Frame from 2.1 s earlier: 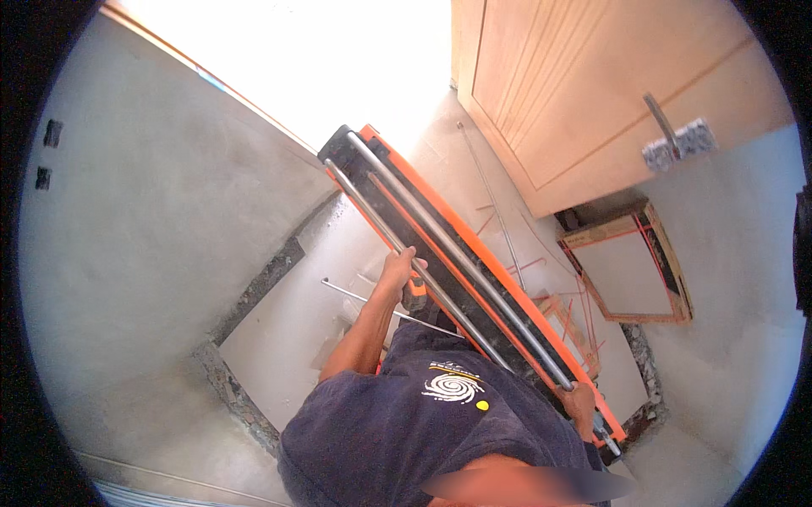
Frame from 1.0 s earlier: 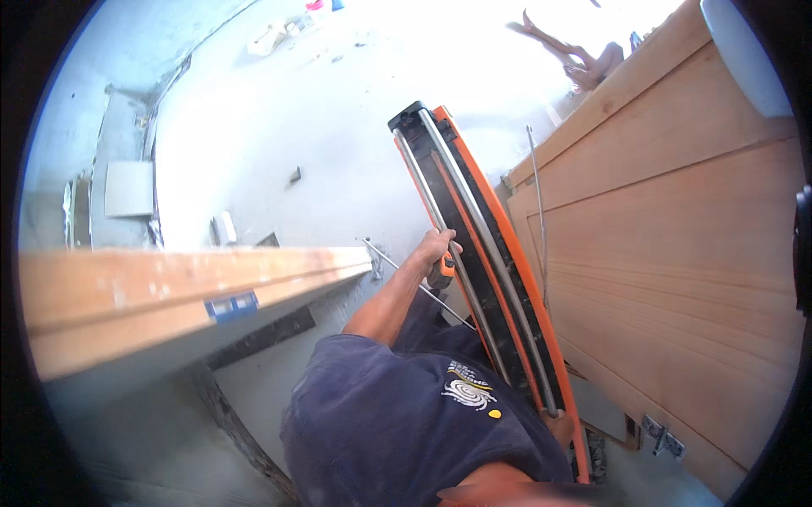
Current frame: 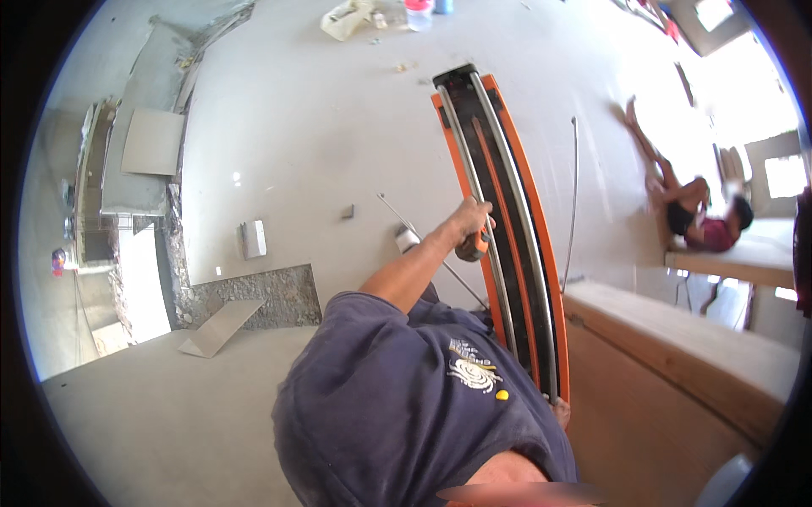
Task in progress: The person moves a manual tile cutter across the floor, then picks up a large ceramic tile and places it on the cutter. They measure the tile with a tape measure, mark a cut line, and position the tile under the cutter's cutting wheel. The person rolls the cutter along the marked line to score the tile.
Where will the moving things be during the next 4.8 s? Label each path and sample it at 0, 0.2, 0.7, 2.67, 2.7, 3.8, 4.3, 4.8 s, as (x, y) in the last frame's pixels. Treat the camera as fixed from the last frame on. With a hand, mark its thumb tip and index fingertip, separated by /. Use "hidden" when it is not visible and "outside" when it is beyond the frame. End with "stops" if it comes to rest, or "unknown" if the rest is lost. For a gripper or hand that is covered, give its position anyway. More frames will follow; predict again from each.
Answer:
orange and black manual tile cutter: (510, 228) (481, 180) (391, 87) (247, 62) (246, 63) (248, 62) (236, 57) (236, 57)
orange and black tape measure: (473, 246) (444, 205) (359, 105) (223, 65) stops
left hand: (492, 208)/(490, 224) (453, 161)/(455, 173) (359, 71)/(364, 81) (227, 53)/(228, 61) stops
right hand: (543, 396)/(546, 410) (541, 367)/(543, 380) (495, 227)/(498, 239) (288, 79)/(293, 80) (288, 79)/(293, 80) (289, 80)/(295, 81) (261, 40)/(271, 38) (293, 40)/(298, 40)

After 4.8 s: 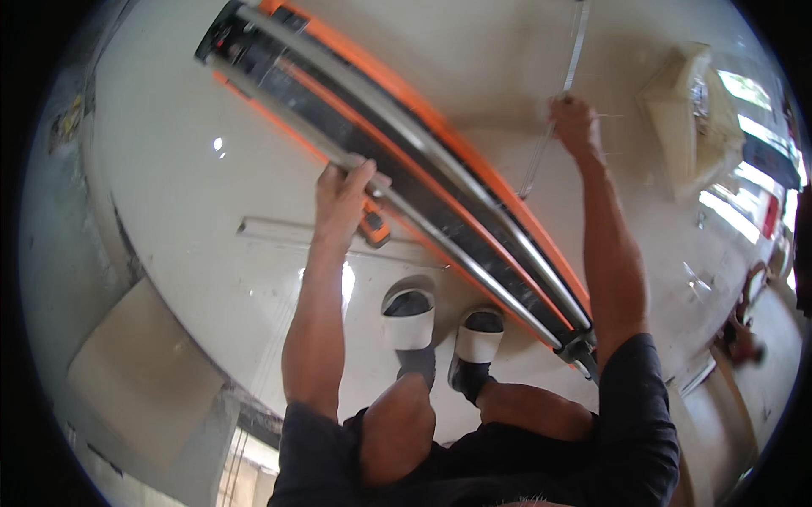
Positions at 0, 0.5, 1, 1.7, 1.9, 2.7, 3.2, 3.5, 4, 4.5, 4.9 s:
orange and black manual tile cutter: (412, 158) (416, 166) (443, 177) (473, 230) stops
orange and black tape measure: (373, 224) hidden hidden hidden hidden outside (143, 437) (165, 444) (169, 438) (168, 444) (160, 442)
large beige ceramic tile: (143, 374) (143, 374) (143, 374) (143, 374) (143, 374) (160, 388) (179, 398) (205, 395) (202, 386) (193, 387) (187, 389)
left hand: (378, 156)/(375, 158) (338, 254)/(316, 229) (353, 310)/(343, 304) outside outside (154, 427)/(150, 426) (172, 442)/(170, 442) (197, 460)/(192, 456) (203, 456)/(198, 446) (206, 453)/(201, 443) (198, 453)/(192, 439)
right hand: (557, 107)/(562, 105) (460, 286)/(468, 257) (472, 264)/(487, 264) outside outside outside (128, 422)/(136, 411) (150, 426)/(165, 426) (155, 420)/(169, 421) (153, 424)/(168, 430) (147, 423)/(160, 429)

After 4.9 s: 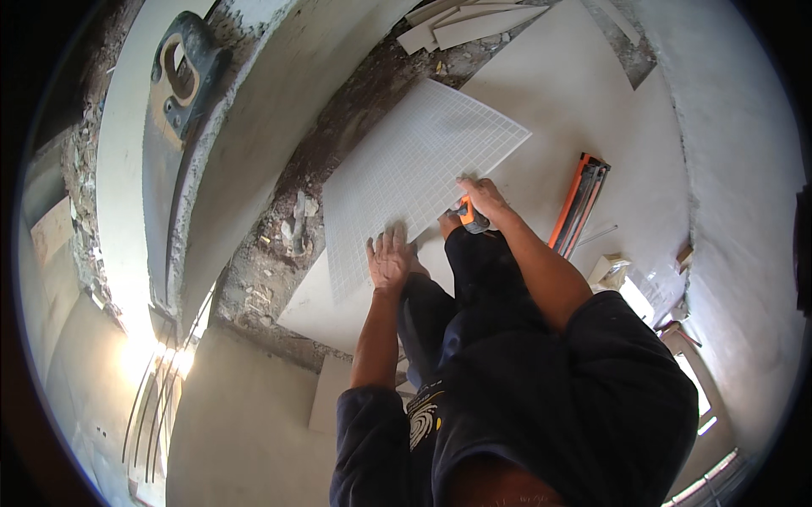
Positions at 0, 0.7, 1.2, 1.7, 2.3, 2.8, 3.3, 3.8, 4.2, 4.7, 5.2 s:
orange and black tape measure: (471, 213) (462, 208) (438, 187) (448, 193) (485, 84) (566, 173) (438, 227) (517, 253) (625, 290) (573, 254) (547, 234)
large beige ceramic tile: (409, 171) (403, 168) (391, 151) (374, 116) (369, 114) (422, 74) (591, 212) (629, 180) (611, 198) (525, 182) (496, 180)
left hand: (413, 245)/(397, 224) (404, 237)/(388, 220) (394, 191)/(383, 177) (371, 155)/(341, 157) (339, 164)/(321, 172) (349, 338)/(322, 330) outside outside (645, 250)/(621, 204) (472, 194)/(450, 178) (443, 187)/(432, 181)
right hand: (460, 180)/(459, 198) (453, 173)/(453, 191) (426, 145)/(432, 171) (459, 149)/(457, 150) (471, 59)/(477, 36) (599, 146)/(569, 131) (476, 204)/(439, 199) (544, 240)/(518, 235) (643, 290)/(637, 284) (583, 244)/(586, 245) (557, 226)/(550, 227)

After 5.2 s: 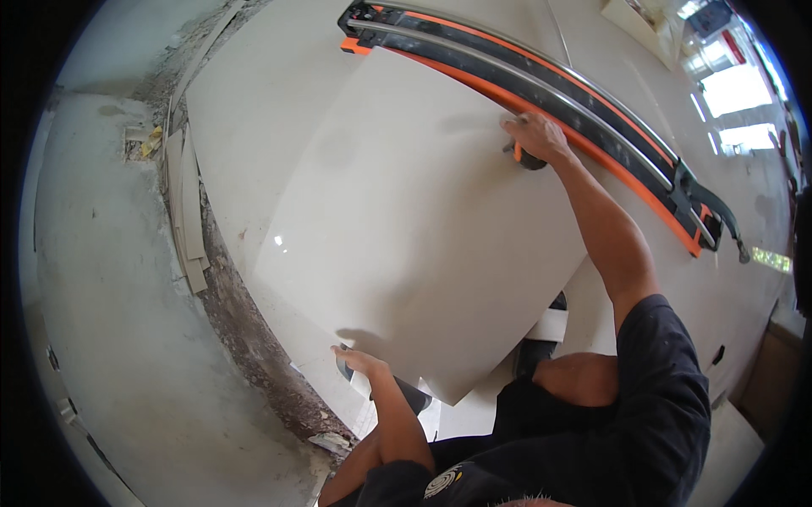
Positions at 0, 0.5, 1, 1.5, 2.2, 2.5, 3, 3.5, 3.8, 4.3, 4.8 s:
orange and black tape measure: (528, 155) (541, 136) (583, 214) (567, 269) (590, 268) (615, 262) (339, 249) (320, 302) (290, 295) (295, 285) (296, 280)
large beige ceramic tile: (419, 222) (432, 207) (437, 194) (442, 197) (456, 207) (466, 207) stops
left hand: (330, 348)/(348, 341) (342, 304)/(361, 304) (339, 291)/(359, 298) (354, 303)/(372, 302) (375, 293)/(376, 312) (341, 178)/(318, 185) (315, 224)/(341, 192) (320, 283)/(329, 290) (302, 277)/(307, 282) (303, 264)/(308, 271) (305, 263)/(312, 264)
right hand: (508, 127)/(515, 140) (524, 106)/(539, 108) (568, 178)/(583, 169) (569, 235)/(563, 245) (590, 234)/(586, 250) (624, 222)/(616, 238) (333, 211)/(339, 210) (332, 286)/(335, 276) (351, 135)/(360, 136) (363, 128)/(376, 135) (361, 117)/(372, 124)

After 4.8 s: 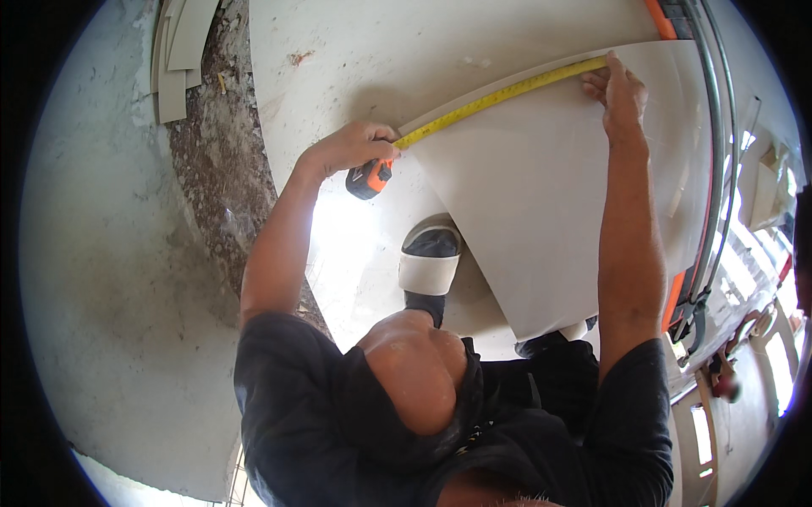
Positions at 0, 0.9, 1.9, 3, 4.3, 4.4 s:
orange and black tape measure: (369, 177) (370, 171) (381, 165) (375, 158) (391, 158) (393, 164)
left hand: (397, 157)/(395, 156) (404, 147)/(386, 156) (414, 140)/(404, 148) (397, 132)/(396, 134) (396, 131)/(391, 138) (395, 140)/(388, 146)
right hand: (612, 55)/(600, 61) (612, 54)/(601, 62) (623, 57)/(612, 65) (600, 50)/(591, 58) (620, 71)/(607, 84) (625, 84)/(611, 97)

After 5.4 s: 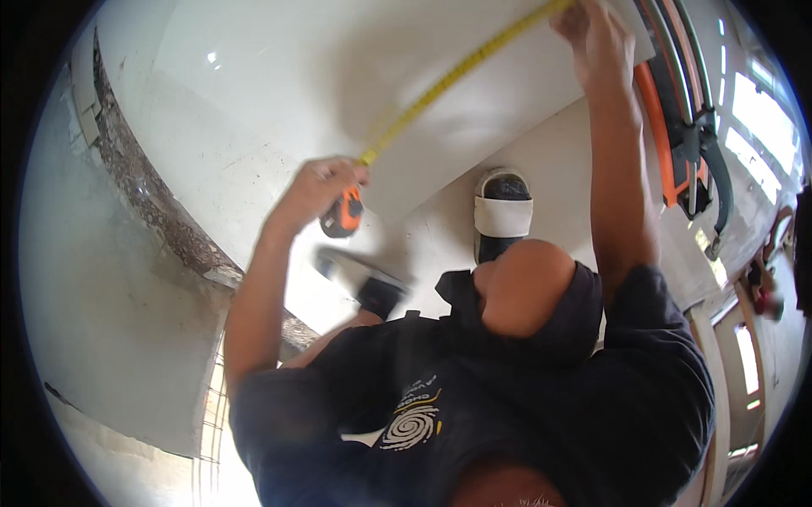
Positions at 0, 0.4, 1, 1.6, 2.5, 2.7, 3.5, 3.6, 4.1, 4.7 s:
orange and black manual tile cutter: (666, 44) (666, 44) (666, 44) (666, 44) (666, 44) (666, 44) (666, 44) (666, 44) (666, 44) outside
orange and black tape measure: (343, 213) (349, 293) (350, 314) (351, 314) (367, 308) (373, 307) (360, 309) (364, 315) (297, 382) (243, 344)
left hand: (366, 187)/(366, 197) (362, 275)/(359, 275) (363, 306)/(361, 303) (364, 305)/(362, 304) (382, 288)/(381, 287) (388, 286)/(385, 284) (375, 288)/(374, 286) (380, 295)/(376, 292) (301, 356)/(302, 344) (250, 312)/(249, 308)
right hand: (603, 9)/(582, 14) (546, 148)/(537, 150) (539, 200)/(534, 196) (537, 203)/(531, 194) (567, 164)/(557, 163) (572, 160)/(563, 162) (563, 166)/(553, 157) (571, 171)/(560, 167) (344, 320)/(351, 289) (770, 236)/(758, 202)

